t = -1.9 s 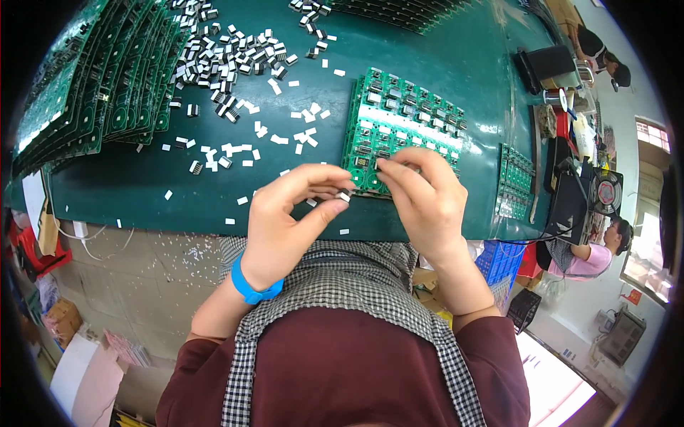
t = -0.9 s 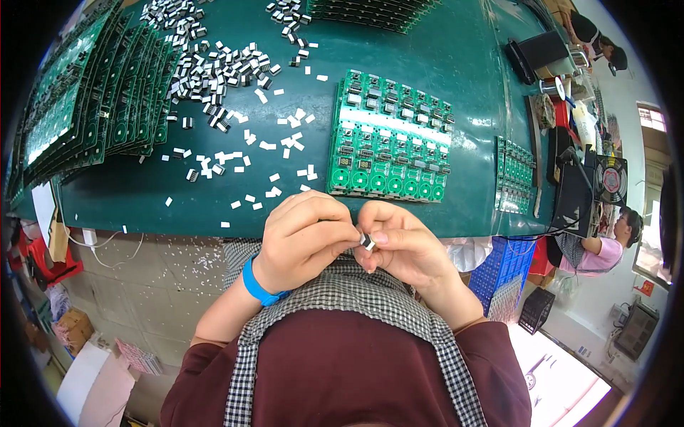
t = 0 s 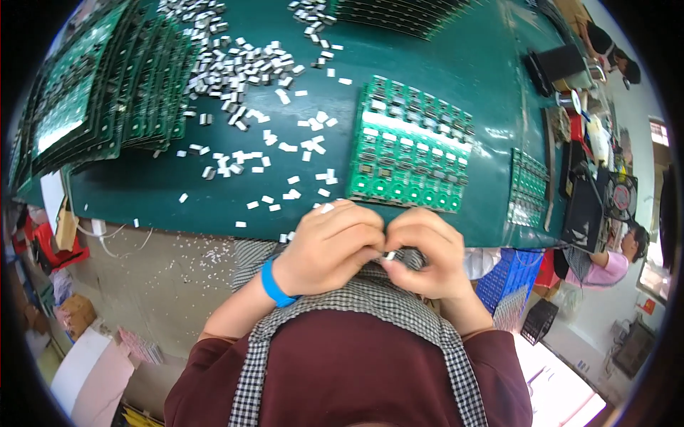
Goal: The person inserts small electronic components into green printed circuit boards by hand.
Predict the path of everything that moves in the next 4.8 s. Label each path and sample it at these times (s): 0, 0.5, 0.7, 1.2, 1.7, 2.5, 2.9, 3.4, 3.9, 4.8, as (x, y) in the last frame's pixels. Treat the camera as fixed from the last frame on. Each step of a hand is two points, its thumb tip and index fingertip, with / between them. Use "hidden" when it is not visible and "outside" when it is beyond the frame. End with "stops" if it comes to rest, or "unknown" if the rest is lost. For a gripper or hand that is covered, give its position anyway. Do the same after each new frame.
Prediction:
small black and white component: (389, 255) (409, 201) (399, 202) (392, 223) (405, 173) stops
small black and white component: hidden hidden hidden hidden (245, 166) (357, 192) (376, 223) (388, 250) (388, 256) (421, 177)
left hand: (374, 251)/(380, 240) (340, 214)/(340, 204) (347, 208)/(350, 188) (371, 231)/(372, 226) (242, 169)/(241, 153) (355, 201)/(358, 186) (362, 217)/(365, 197) (378, 244)/(376, 236) (378, 251)/(381, 240) (225, 162)/(221, 151)
right hand: (384, 257)/(389, 244) (409, 206)/(414, 194) (402, 208)/(406, 192) (391, 227)/(399, 212) (414, 179)/(413, 171) (413, 186)/(411, 176) (377, 233)/(384, 214) (376, 254)/(388, 237) (382, 257)/(392, 248) (427, 187)/(426, 175)

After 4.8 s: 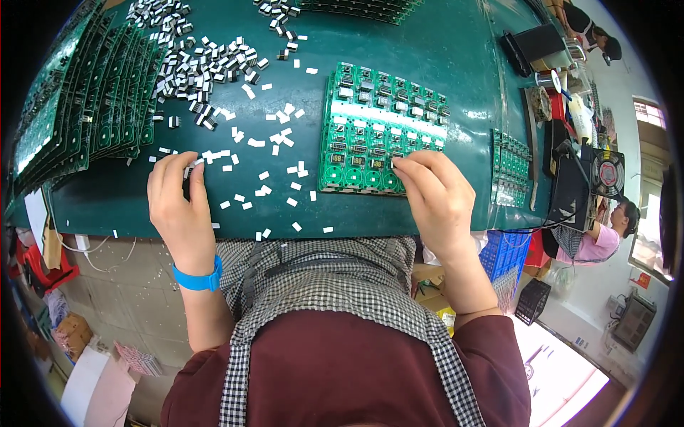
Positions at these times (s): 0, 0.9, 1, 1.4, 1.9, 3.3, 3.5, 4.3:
small black and white component: (188, 171) (352, 246) (357, 244) (360, 247) (358, 250) (366, 247) (366, 254) (363, 269)
left hand: (195, 165)/(190, 154) (340, 248)/(360, 196) (347, 249)/(356, 205) (351, 248)/(345, 235) (353, 253)/(345, 243) (358, 246)/(357, 232) (354, 251)/(354, 241) (350, 266)/(356, 258)
right hand: (403, 174)/(401, 161) (357, 247)/(355, 234) (359, 249)/(363, 236) (360, 250)/(362, 234) (362, 246)/(352, 228) (362, 245)/(368, 234) (360, 256)/(367, 242) (360, 270)/(368, 260)

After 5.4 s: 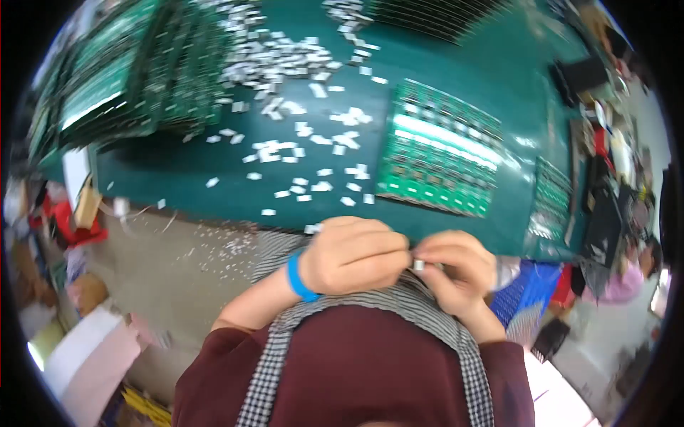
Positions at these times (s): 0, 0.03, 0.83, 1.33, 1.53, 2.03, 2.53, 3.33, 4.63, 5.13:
small black and white component: (418, 265) (424, 261) (461, 186) stops
small black and white component: hidden hidden hidden (355, 206) (393, 238) (409, 236) (415, 237) (416, 259) (469, 188) (474, 189)
left hand: (401, 262)/(407, 257) (403, 261)/(407, 257) (224, 143)/(225, 127) (348, 209)/(353, 187) (381, 242)/(395, 204) (397, 245)/(414, 203) (401, 243)/(401, 233) (403, 258)/(409, 249) (285, 117)/(280, 115) (290, 130)/(292, 107)
right hand: (417, 266)/(426, 254) (422, 262)/(431, 249) (475, 201)/(470, 185) (467, 196)/(467, 181) (435, 231)/(443, 207) (414, 241)/(421, 232) (410, 244)/(421, 227) (410, 263)/(420, 253) (474, 200)/(477, 189) (441, 220)/(447, 210)

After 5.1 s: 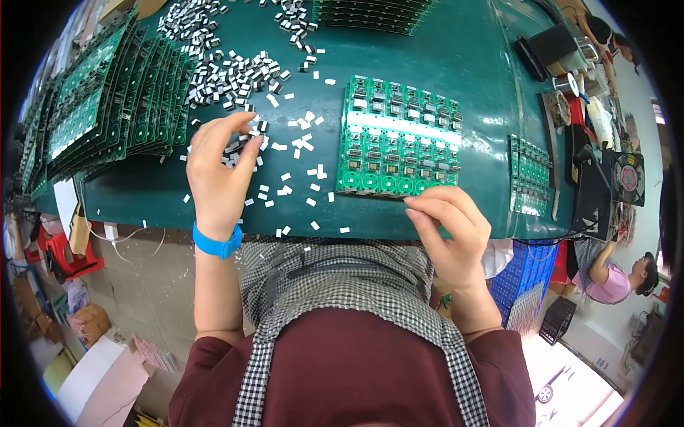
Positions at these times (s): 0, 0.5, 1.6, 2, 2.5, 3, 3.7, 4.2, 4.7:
small black and white component: (255, 133) hidden (377, 268) (383, 258) (404, 249) (451, 176) (449, 178) (445, 174) hidden
left hand: (254, 142)/(251, 119) (351, 230)/(369, 217) (366, 263)/(368, 253) (374, 258)/(380, 243) (374, 255)/(371, 249) (360, 194)/(361, 120) unknown
right hand: (409, 211)/(412, 199) (364, 242)/(372, 219) (371, 268)/(378, 255) (379, 262)/(388, 248) (406, 240)/(415, 230) (459, 186)/(459, 177) (456, 187)/(456, 180) (428, 199)/(457, 154) unknown

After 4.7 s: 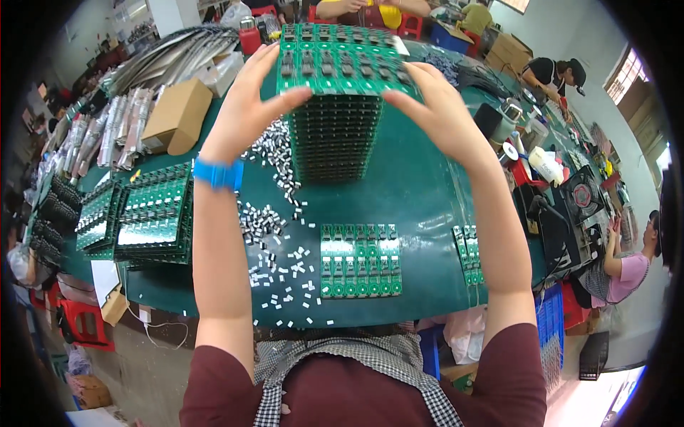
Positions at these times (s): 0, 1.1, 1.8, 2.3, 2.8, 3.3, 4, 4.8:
green circuit board panel: (344, 62) (334, 73) (334, 73) (334, 73) (334, 73) hidden hidden hidden
small black and white component: hidden hidden hidden hidden hidden (329, 267) (340, 294) (333, 291)
left hand: (308, 98)/(278, 50) (254, 180)/(272, 157) (272, 234)/(270, 210) (279, 242)/(276, 237) (279, 243)/(280, 235) (324, 275)/(323, 255) (338, 297)/(331, 291) (328, 298)/(323, 293)
right hand: (388, 99)/(402, 74) (401, 157)/(408, 141) (379, 253)/(386, 225) (387, 250)/(389, 225) (395, 256)/(395, 230) (335, 270)/(333, 257) (340, 302)/(341, 287) (341, 295)/(340, 284)

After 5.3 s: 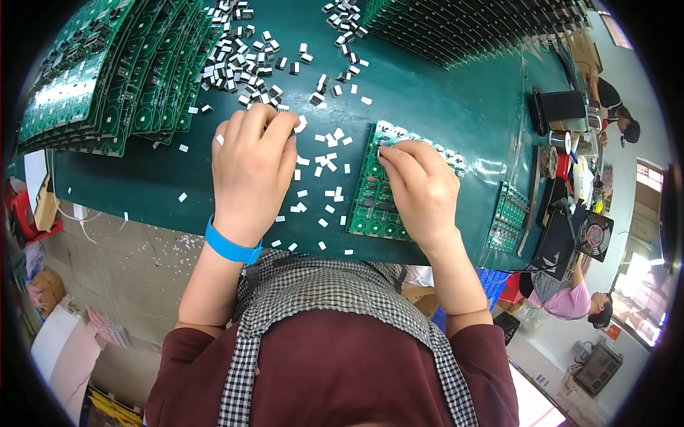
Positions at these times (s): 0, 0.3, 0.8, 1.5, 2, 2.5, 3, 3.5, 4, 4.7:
small black and white component: hidden (277, 120) (364, 191) (388, 215) (389, 233) (381, 208) (390, 229) (403, 162) (395, 158) (399, 159)
small black and white component: hidden hidden hidden hidden hidden hidden hidden hidden (293, 140) (387, 223)
left hand: (287, 139)/(292, 122) (288, 141)/(291, 130) (353, 190)/(355, 179) (369, 220)/(374, 214) (371, 230)/(374, 220) (366, 210)/(372, 194) (372, 229)/(379, 216) (291, 138)/(287, 125) (294, 148)/(298, 133) (376, 223)/(378, 212)
right hand: (387, 161)/(388, 152) (386, 160)/(388, 151) (378, 191)/(380, 169) (390, 207)/(376, 214) (376, 237)/(386, 217) (380, 215)/(391, 193) (377, 233)/(391, 217) (406, 170)/(410, 160) (400, 166)/(400, 156) (381, 230)/(391, 214)

